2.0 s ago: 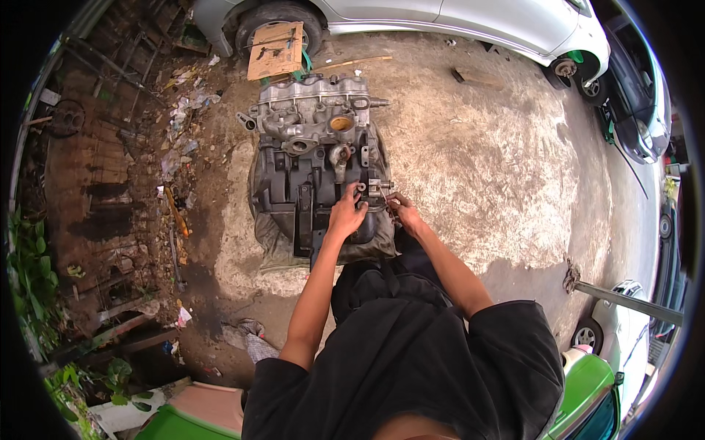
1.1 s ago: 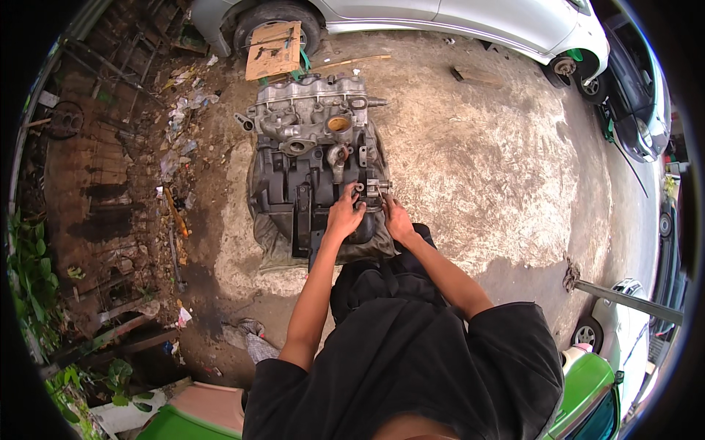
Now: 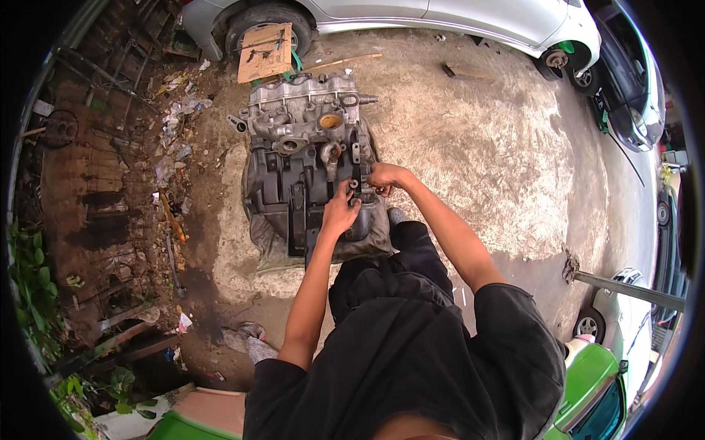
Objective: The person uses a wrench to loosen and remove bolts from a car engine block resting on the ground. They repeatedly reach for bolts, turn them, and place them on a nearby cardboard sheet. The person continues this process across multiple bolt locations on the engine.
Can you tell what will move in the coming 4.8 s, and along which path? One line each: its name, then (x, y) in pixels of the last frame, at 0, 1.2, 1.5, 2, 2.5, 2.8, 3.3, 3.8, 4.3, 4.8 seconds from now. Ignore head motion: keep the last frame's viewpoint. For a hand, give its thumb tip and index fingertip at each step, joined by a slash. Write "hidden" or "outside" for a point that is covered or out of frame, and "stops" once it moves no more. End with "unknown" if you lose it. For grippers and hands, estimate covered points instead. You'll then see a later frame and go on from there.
silver wrench: (369, 179) (383, 193) (384, 193) (380, 194) (380, 196) (378, 196) (370, 187) (378, 188) stops
left hand: (358, 200)/(349, 180) (359, 200)/(350, 181) (359, 200)/(351, 182) (358, 200)/(351, 181) (358, 200)/(350, 181) (357, 200)/(350, 181) (359, 201)/(350, 181) (366, 214)/(355, 183) (362, 204)/(349, 178) (360, 203)/(352, 181)
right hand: (369, 180)/(374, 188) (387, 202)/(383, 189) (387, 201)/(384, 188) (385, 208)/(378, 190) (384, 214)/(377, 191) (375, 207)/(374, 193) (362, 185)/(365, 190) (371, 192)/(375, 182) (387, 198)/(384, 183) (384, 203)/(379, 189)

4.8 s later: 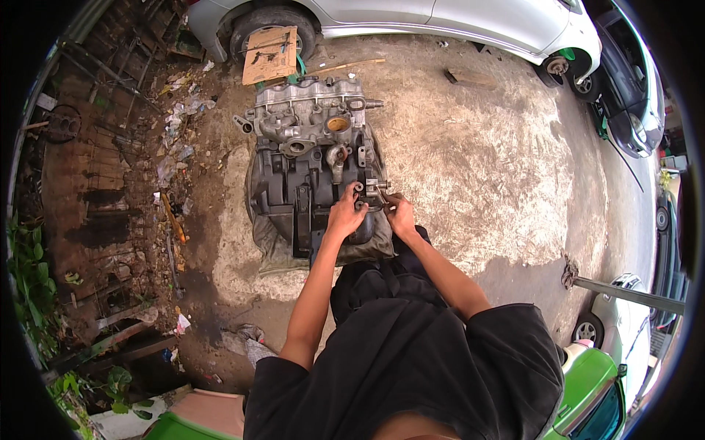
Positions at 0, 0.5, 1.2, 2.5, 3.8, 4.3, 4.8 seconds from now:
right hand: (387, 207)/(383, 193) (386, 210)/(380, 195) (377, 201)/(378, 199) (386, 184)/(386, 190) (385, 210)/(381, 198) stops

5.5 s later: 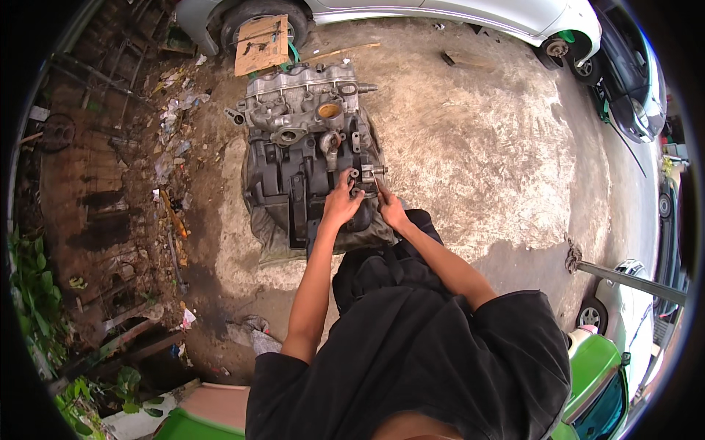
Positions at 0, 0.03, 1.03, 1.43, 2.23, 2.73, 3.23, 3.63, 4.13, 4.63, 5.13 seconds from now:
left hand: (362, 190)/(350, 167) (362, 191)/(349, 167) (354, 191)/(348, 171) (369, 192)/(358, 165) (368, 199)/(361, 169) (369, 198)/(361, 167) (368, 195)/(360, 165) (367, 195)/(360, 166) (371, 198)/(359, 164) stops
right hand: (379, 193)/(377, 178) (378, 193)/(376, 178) (370, 198)/(384, 192) (377, 193)/(376, 201) (379, 193)/(385, 204) (380, 197)/(381, 203) stops

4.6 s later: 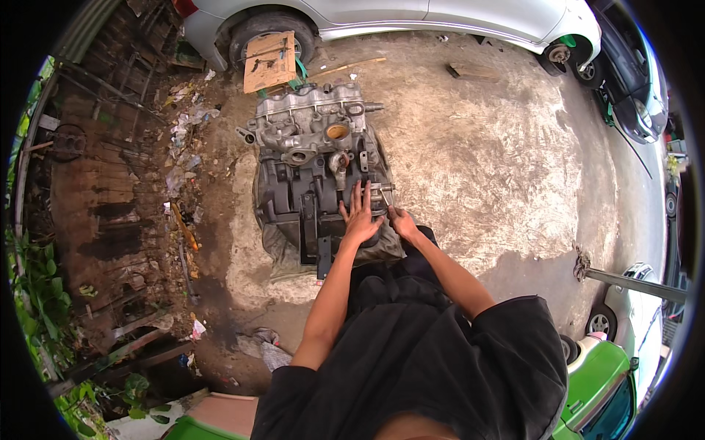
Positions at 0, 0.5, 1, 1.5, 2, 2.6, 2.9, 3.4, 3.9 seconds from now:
silver wrench: (386, 200) (386, 205) (386, 205) (388, 211) (386, 211) (406, 190) (429, 154) (432, 79) (401, 39)
left hand: (382, 218)/(368, 182) (382, 219)/(368, 182) (379, 213)/(368, 182) (375, 220)/(368, 186) (374, 221)/(367, 186) (383, 206)/(374, 179) (410, 174)/(400, 150) (416, 130)/(401, 113) (382, 70)/(369, 60)
right hand: (387, 205)/(386, 214) (384, 205)/(387, 217) (384, 209)/(390, 218) (387, 208)/(393, 224) (386, 211)/(389, 226) (407, 191)/(408, 203) (435, 163)/(437, 176) (444, 86)/(438, 93) (402, 44)/(405, 51)

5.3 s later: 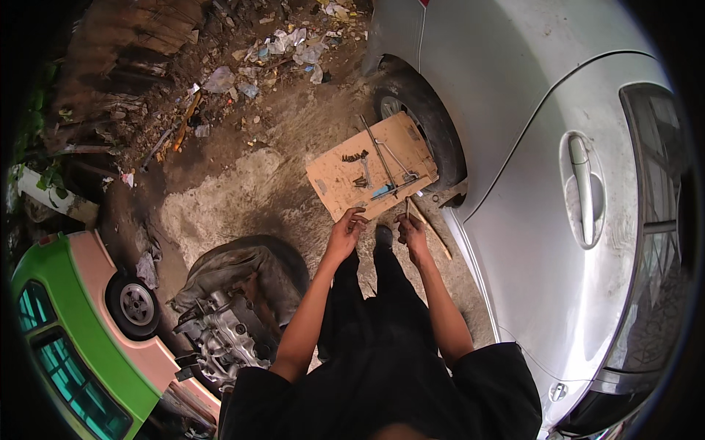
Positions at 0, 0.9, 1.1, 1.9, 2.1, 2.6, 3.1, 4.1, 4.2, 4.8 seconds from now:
silver wrench: (408, 209) (391, 181) (390, 176) (361, 228) (356, 270) (344, 361) (301, 383) (258, 398) (261, 400) (276, 377)
small dark bolt: hidden hidden (359, 188) (352, 238) (347, 279) (339, 369) (299, 393) (250, 399) (251, 399) (264, 374)
left hand: (360, 219)/(364, 208) (356, 190)/(355, 183) (356, 191)/(356, 183) (352, 243)/(349, 238) (346, 280)/(343, 276) (339, 367)/(337, 363) (297, 398)/(295, 395) (248, 400)/(247, 397) (248, 400)/(247, 396) (237, 382)/(236, 375)
right hand: (400, 215)/(396, 221) (388, 187)/(386, 193) (387, 184)/(386, 189) (358, 243)/(360, 238) (352, 284)/(358, 279) (340, 371)/(343, 366) (301, 391)/(305, 388) (253, 402)/(255, 398) (255, 403)/(257, 399) (264, 376)/(267, 374)

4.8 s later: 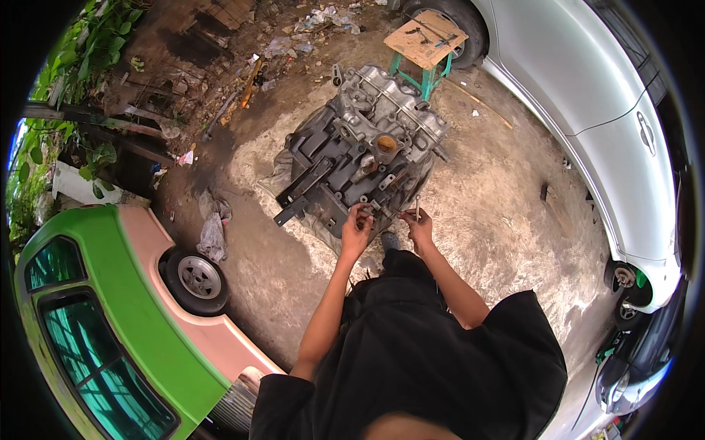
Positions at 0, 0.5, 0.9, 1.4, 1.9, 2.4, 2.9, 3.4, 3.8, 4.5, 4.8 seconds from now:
silver wrench: (418, 209) (414, 207) (413, 211) (407, 205) (409, 212) (405, 210) (402, 204) (408, 211) (401, 218) (415, 212) (402, 213)
small dark bolt: (401, 213) (399, 209) (398, 210) (394, 204) (394, 209) (391, 207) (390, 208) (394, 213) (383, 214) (389, 215) (389, 215)
left hand: (371, 216)/(369, 205) (373, 206)/(373, 195) (372, 199)/(377, 189) (362, 202)/(369, 195) (368, 203)/(374, 196) stops
right hand: (403, 214)/(405, 213) (397, 207)/(401, 208) (397, 209)/(401, 211) (395, 207)/(399, 202) (394, 208)/(398, 205) (391, 206)/(395, 206) (394, 202)/(394, 203) (403, 210)/(401, 212) (395, 219)/(401, 212) (407, 216)/(406, 211) (397, 221)/(401, 215)

